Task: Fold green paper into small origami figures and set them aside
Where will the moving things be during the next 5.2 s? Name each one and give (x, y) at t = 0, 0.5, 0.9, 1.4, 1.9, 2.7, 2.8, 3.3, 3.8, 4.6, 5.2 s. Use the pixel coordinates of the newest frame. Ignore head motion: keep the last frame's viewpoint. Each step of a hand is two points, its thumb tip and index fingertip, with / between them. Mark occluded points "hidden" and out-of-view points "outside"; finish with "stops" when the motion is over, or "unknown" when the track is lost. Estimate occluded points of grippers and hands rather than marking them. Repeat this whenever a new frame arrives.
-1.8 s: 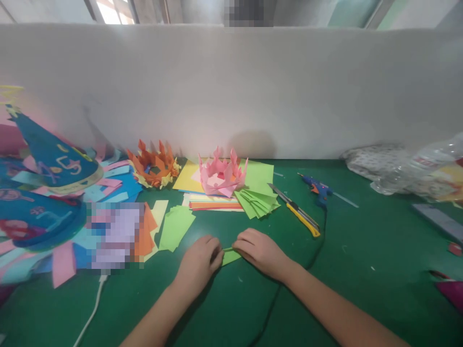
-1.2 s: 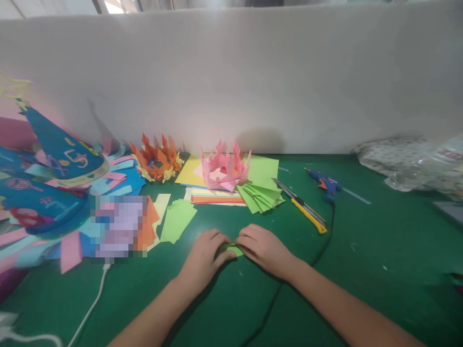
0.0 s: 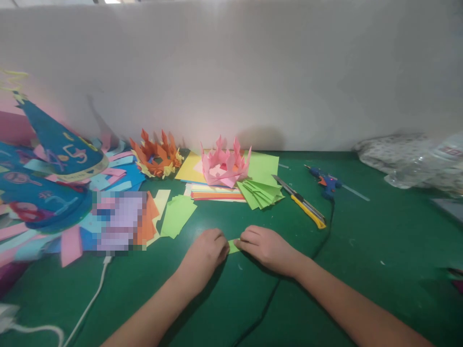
small folded green paper: (233, 246) (234, 246) (236, 245) (239, 244) (240, 244) (239, 234) (240, 234) (236, 237) (236, 237) (234, 233) (232, 236)
left hand: (226, 245)/(226, 253) (227, 245)/(227, 255) (225, 248)/(227, 256) (225, 250)/(229, 256) (234, 246)/(234, 249) (235, 236)/(234, 242) (238, 234)/(236, 240) (239, 231)/(235, 238) (243, 239)/(235, 243) (232, 226)/(230, 236) (235, 229)/(230, 237)
right hand: (242, 248)/(234, 244) (242, 249)/(235, 244) (243, 249)/(235, 246) (254, 244)/(245, 243) (246, 253)/(238, 243) (242, 235)/(237, 224) (241, 240)/(235, 219) (232, 232)/(233, 227) (238, 220)/(233, 228) (236, 230)/(236, 226) (235, 233)/(231, 232)

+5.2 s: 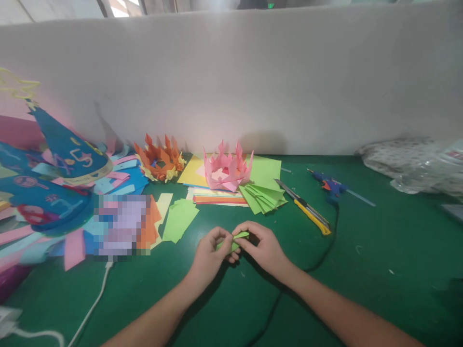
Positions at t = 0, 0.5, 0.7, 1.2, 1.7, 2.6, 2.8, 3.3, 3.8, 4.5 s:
small folded green paper: (234, 241) (235, 244) (235, 245) (237, 244) (233, 239) (230, 236) (230, 235) (227, 236) (226, 231) (225, 232)
left hand: (237, 234)/(232, 242) (235, 232)/(234, 239) (236, 234)/(234, 243) (239, 241)/(236, 246) (235, 233)/(231, 238) (236, 235)/(232, 238) (236, 237)/(232, 239) (238, 237)/(230, 237) (234, 233)/(231, 232) (235, 233)/(231, 232)

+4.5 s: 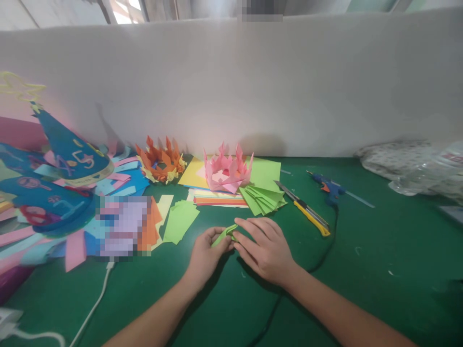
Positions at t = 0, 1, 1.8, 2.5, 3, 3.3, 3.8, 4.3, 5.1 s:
left hand: (236, 234)/(232, 233) (226, 233)/(226, 229) (231, 232)/(228, 229) (232, 232)/(231, 235) (232, 235)/(229, 240) (233, 235)/(230, 239) (232, 234)/(232, 235) (236, 237)/(235, 236) (236, 236)/(237, 240)

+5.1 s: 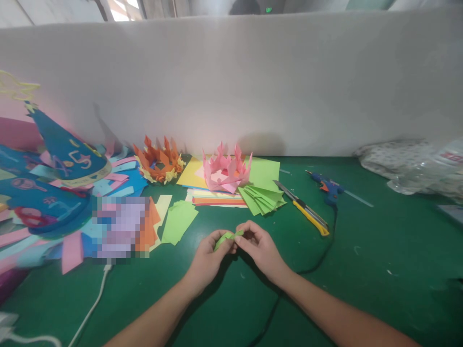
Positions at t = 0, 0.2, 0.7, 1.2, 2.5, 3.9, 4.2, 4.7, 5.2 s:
left hand: (235, 236)/(236, 240) (237, 238)/(234, 241) (232, 235)/(231, 240) (235, 241)/(232, 243) (234, 240)/(227, 235) (231, 241)/(221, 227) (232, 236)/(220, 227) (235, 240)/(220, 236) (233, 241)/(230, 238)
right hand: (235, 237)/(240, 238) (234, 237)/(238, 238) (232, 239)/(234, 241) (234, 238)/(241, 243) (234, 244)/(228, 228) (235, 239)/(238, 233) (233, 240)/(241, 236) (227, 251)/(240, 241) (237, 237)/(238, 222)

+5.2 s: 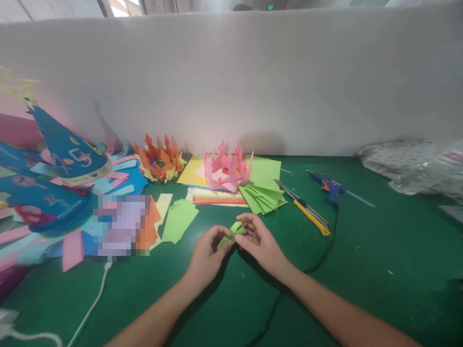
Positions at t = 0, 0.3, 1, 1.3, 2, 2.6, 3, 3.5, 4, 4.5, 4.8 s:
small folded green paper: (232, 233) (232, 234) (230, 238) (231, 239) (233, 246) (232, 241) (231, 236) (227, 235) (226, 235) (226, 234) (223, 234)
left hand: (234, 240)/(231, 237) (232, 237)/(228, 229) (234, 231)/(229, 238) (235, 234)/(231, 239) (236, 235)/(231, 243) (240, 242)/(235, 241) (232, 235)/(222, 237) (232, 234)/(222, 233) (233, 235)/(223, 232) (231, 233)/(219, 231) (231, 234)/(226, 224)
right hand: (238, 236)/(239, 221) (238, 236)/(237, 222) (237, 240)/(232, 237) (237, 238)/(234, 237) (237, 242)/(235, 239) (238, 240)/(237, 238) (237, 239)/(240, 233) (240, 237)/(236, 238) (238, 240)/(234, 242) (237, 242)/(233, 233) (235, 245)/(229, 235)

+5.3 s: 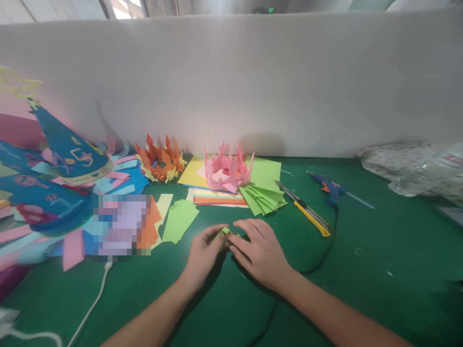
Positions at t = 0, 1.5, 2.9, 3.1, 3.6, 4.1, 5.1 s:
left hand: (230, 232)/(229, 227) (230, 233)/(228, 228) (231, 235)/(229, 235) (232, 235)/(229, 235) (234, 236)/(232, 237) stops
right hand: (234, 246)/(226, 237) (236, 242)/(231, 233) (233, 242)/(229, 239) (235, 241)/(231, 239) (237, 240)/(233, 238) (236, 238)/(238, 238) (236, 232)/(239, 237)

